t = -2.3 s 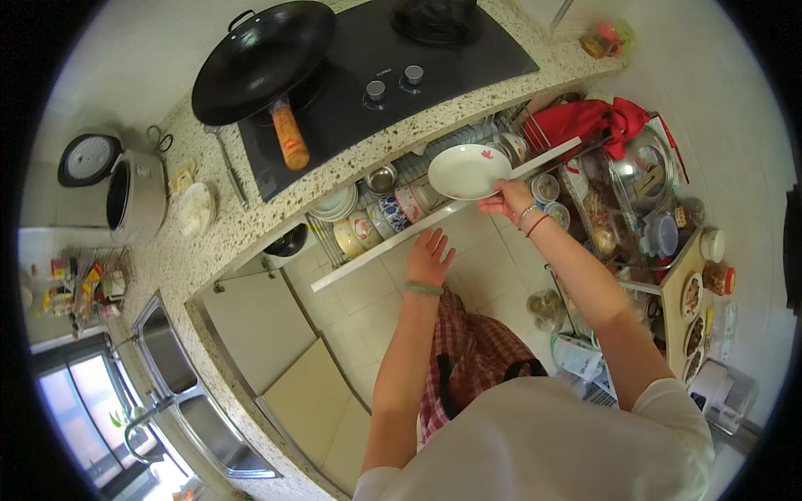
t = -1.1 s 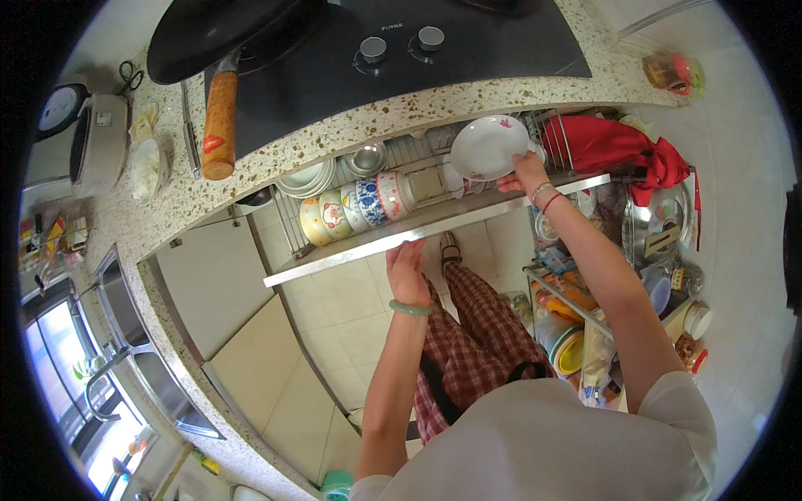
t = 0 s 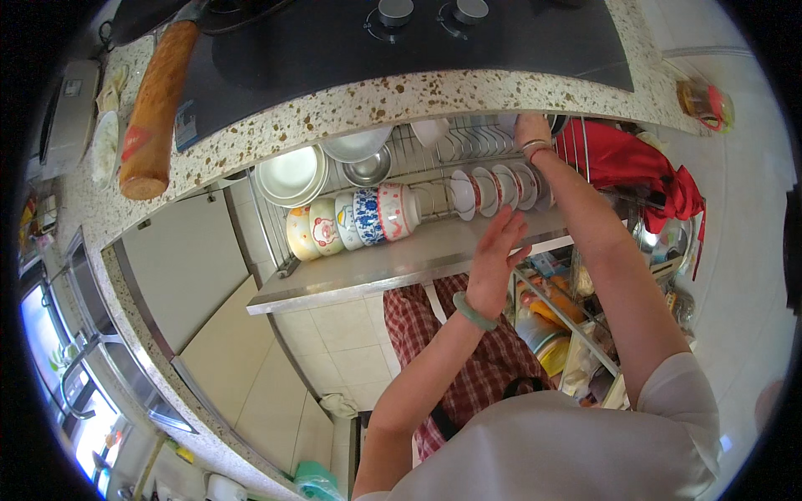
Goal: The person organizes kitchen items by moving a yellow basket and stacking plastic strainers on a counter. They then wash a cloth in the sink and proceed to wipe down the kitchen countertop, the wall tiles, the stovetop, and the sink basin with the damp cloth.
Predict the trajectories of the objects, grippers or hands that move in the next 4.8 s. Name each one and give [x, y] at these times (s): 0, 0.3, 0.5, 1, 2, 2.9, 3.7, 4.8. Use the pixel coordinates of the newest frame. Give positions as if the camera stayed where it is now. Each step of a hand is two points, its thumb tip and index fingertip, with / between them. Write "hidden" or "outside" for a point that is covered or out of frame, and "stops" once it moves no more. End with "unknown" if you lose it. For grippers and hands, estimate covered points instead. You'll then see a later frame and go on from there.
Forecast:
pull-out dish rack drawer: [426, 257] [426, 257] [426, 257] [443, 247] [334, 155] hidden hidden hidden
bowl of white rice: [105, 148] [105, 148] [105, 148] [105, 148] [105, 148] [105, 148] [73, 107] outside
left hand: [511, 226]/[508, 209] [498, 251]/[500, 232] [462, 283]/[467, 262] [399, 277]/[397, 264] [324, 170]/[327, 160] [142, 194]/[144, 191] [65, 155]/[77, 119] outside
right hand: [519, 121]/[520, 123] [523, 123]/[526, 127] [524, 136]/[526, 132] [479, 258]/[469, 258] [480, 148]/[476, 131] [375, 74]/[335, 108] outside outside

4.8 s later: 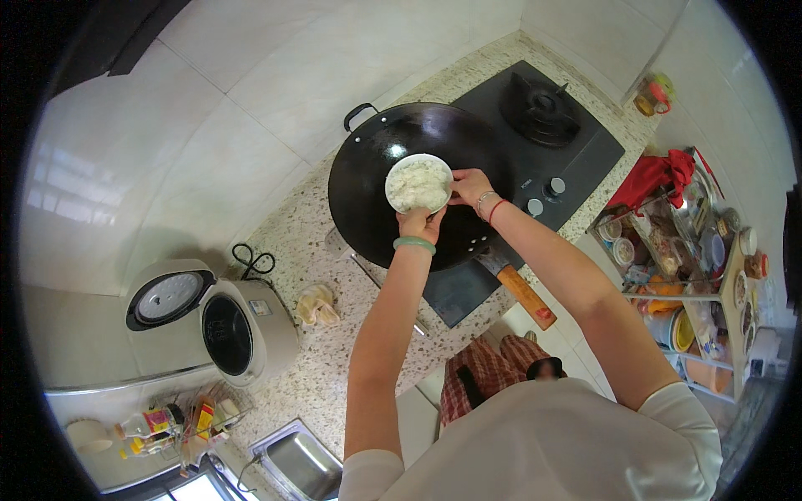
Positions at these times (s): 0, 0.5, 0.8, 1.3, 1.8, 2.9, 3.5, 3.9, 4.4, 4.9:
steel wok lid with handle: [695, 200] [695, 200] [695, 200] [699, 200] [691, 202] [705, 197] [697, 153] [575, 146] [419, 183] [418, 186]
left hand: [432, 206]/[416, 187] [418, 224]/[413, 215] [436, 183]/[422, 167] [640, 196]/[639, 192] [697, 210]/[690, 219] [679, 185]/[669, 185] [667, 177]/[650, 169] [575, 219]/[535, 195] [418, 230]/[398, 223] [411, 236]/[397, 222]
right hand: [447, 184]/[441, 177] [436, 165]/[423, 154] [496, 160]/[501, 159] [694, 214]/[701, 222] [689, 211]/[689, 220] [710, 219]/[709, 222] [719, 186]/[717, 184] [607, 155]/[599, 153] [419, 181]/[434, 181] [416, 191]/[424, 188]

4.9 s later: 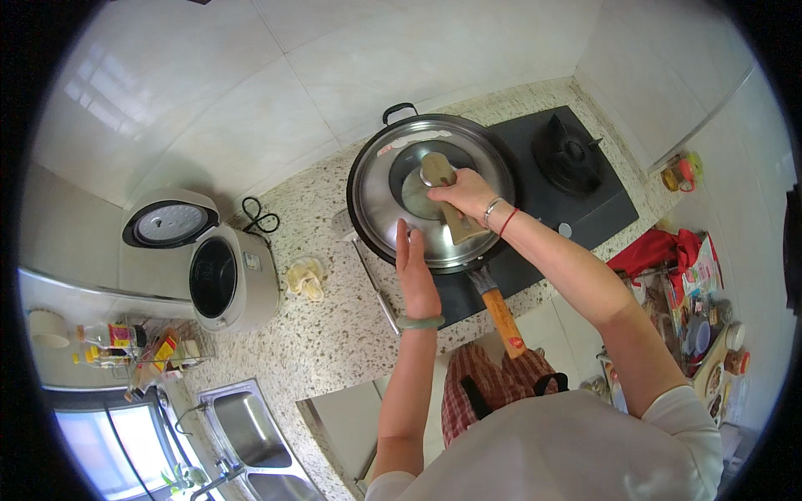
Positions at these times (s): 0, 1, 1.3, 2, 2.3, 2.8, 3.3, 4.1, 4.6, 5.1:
steel wok lid with handle: [432, 192] [494, 203] [494, 203] hidden hidden hidden hidden hidden hidden hidden
red cloth bag: [655, 253] [655, 253] [655, 253] [665, 256] [672, 245] [680, 262] stops
yellow plastic colander: [648, 414] [648, 414] [648, 414] [648, 414] [648, 414] [648, 414] hidden hidden [660, 443] [718, 386]
left hand: [413, 234]/[403, 220] [656, 269]/[641, 244] [691, 293]/[678, 272] [678, 244]/[678, 239] [678, 279]/[681, 267] [674, 307]/[676, 303] [639, 417]/[639, 415] [628, 427]/[628, 424] [659, 422]/[648, 417] [714, 390]/[726, 366]
right hand: [430, 196]/[437, 196] [705, 296]/[684, 272] [713, 332]/[701, 310] [696, 322]/[684, 308] [688, 330]/[677, 318] [645, 414]/[641, 410] [634, 420]/[638, 418] [635, 427]/[637, 422] [657, 464]/[656, 462] [707, 411]/[706, 403]

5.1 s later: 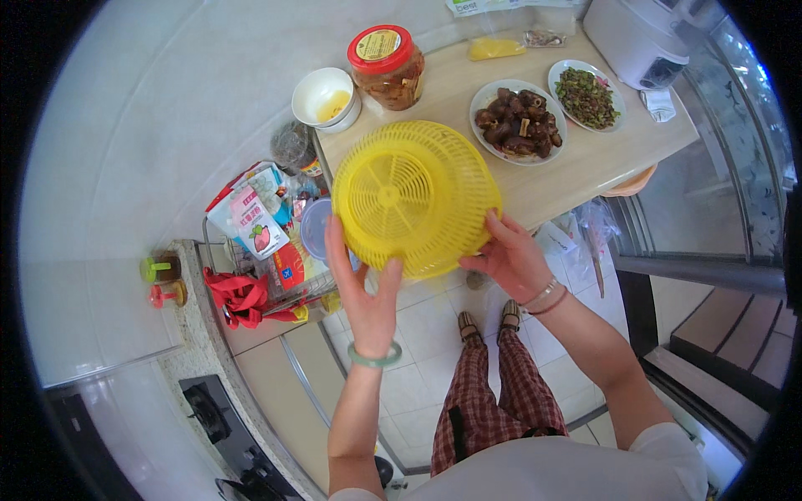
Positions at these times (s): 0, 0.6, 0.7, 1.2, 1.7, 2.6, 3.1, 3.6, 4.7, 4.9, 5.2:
yellow plastic colander: [415, 198] [417, 179] stops
orange plastic colander: hidden hidden hidden hidden hidden hidden hidden [551, 259] [696, 196] [666, 115] [655, 81]
pink plastic strainer basket: hidden hidden hidden hidden hidden hidden hidden hidden [563, 313] [572, 291] [579, 272]
left hand: [401, 259]/[338, 220] [406, 216]/[356, 175] [401, 217]/[354, 174] [393, 219]/[351, 175] [391, 260]/[376, 234] [482, 308]/[486, 309] [485, 322]/[490, 314] [484, 325]/[491, 319] [510, 277]/[509, 267] [509, 267]/[505, 263] [512, 275]/[507, 279]
right hand: [496, 210]/[472, 210] [502, 193]/[498, 212] [503, 173]/[498, 182] [454, 135]/[460, 136] [515, 222]/[514, 224] [518, 250]/[517, 237] [520, 245]/[514, 233] [553, 319]/[551, 315] [722, 222]/[703, 203] [673, 142]/[649, 129] [640, 121]/[613, 115]

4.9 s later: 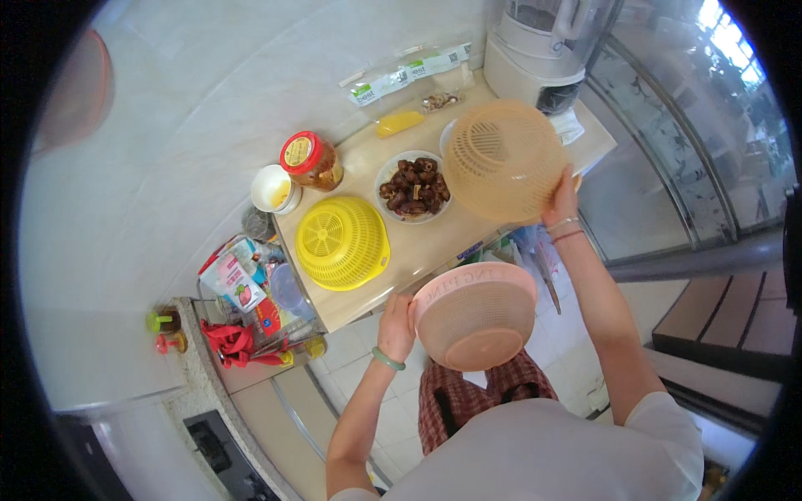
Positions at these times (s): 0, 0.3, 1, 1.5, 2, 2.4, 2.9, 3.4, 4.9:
orange plastic colander: [504, 160] [499, 130] [488, 126] stops
pink plastic strainer basket: [475, 316] [482, 300] [438, 310] [424, 318] [448, 259] [472, 165] [483, 136] [482, 145] [309, 278]
plate of dark braised pork: [414, 187] [414, 187] [414, 186] [387, 178] [479, 119] [503, 95] hidden hidden [469, 125]
left hand: [415, 303]/[413, 300] [418, 308]/[419, 312] [397, 357]/[396, 353] [382, 373]/[391, 371] [402, 325]/[410, 319] [432, 228]/[444, 235] [449, 175]/[458, 185] [450, 182]/[459, 190] [337, 338]/[344, 342]
right hand: [573, 163]/[552, 156] [547, 149]/[523, 149] [446, 201]/[442, 214] [421, 194]/[415, 206] [512, 140]/[502, 152] [533, 138]/[526, 153] [542, 131]/[534, 144] [539, 142]/[530, 150] [511, 141]/[505, 146]

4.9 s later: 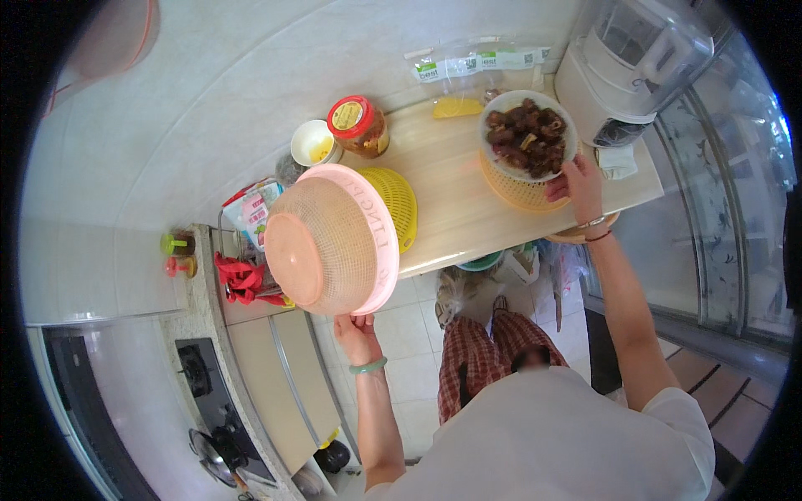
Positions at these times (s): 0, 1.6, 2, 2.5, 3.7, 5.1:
yellow plastic colander: [395, 207] [395, 207] [353, 208] [345, 209] [332, 212] [327, 279]
pink plastic strainer basket: [331, 240] [423, 171] [435, 179] [440, 186] [438, 195] [426, 261]
left hand: [343, 303]/[350, 309] [399, 233]/[373, 205] [376, 241]/[356, 213] [361, 245]/[343, 214] [356, 245]/[340, 213] [386, 453]/[393, 442]
right hand: [564, 162]/[556, 164] [492, 197]/[490, 196] [506, 192]/[508, 184] [511, 186]/[512, 178] [513, 189]/[511, 176] [396, 411]/[384, 427]

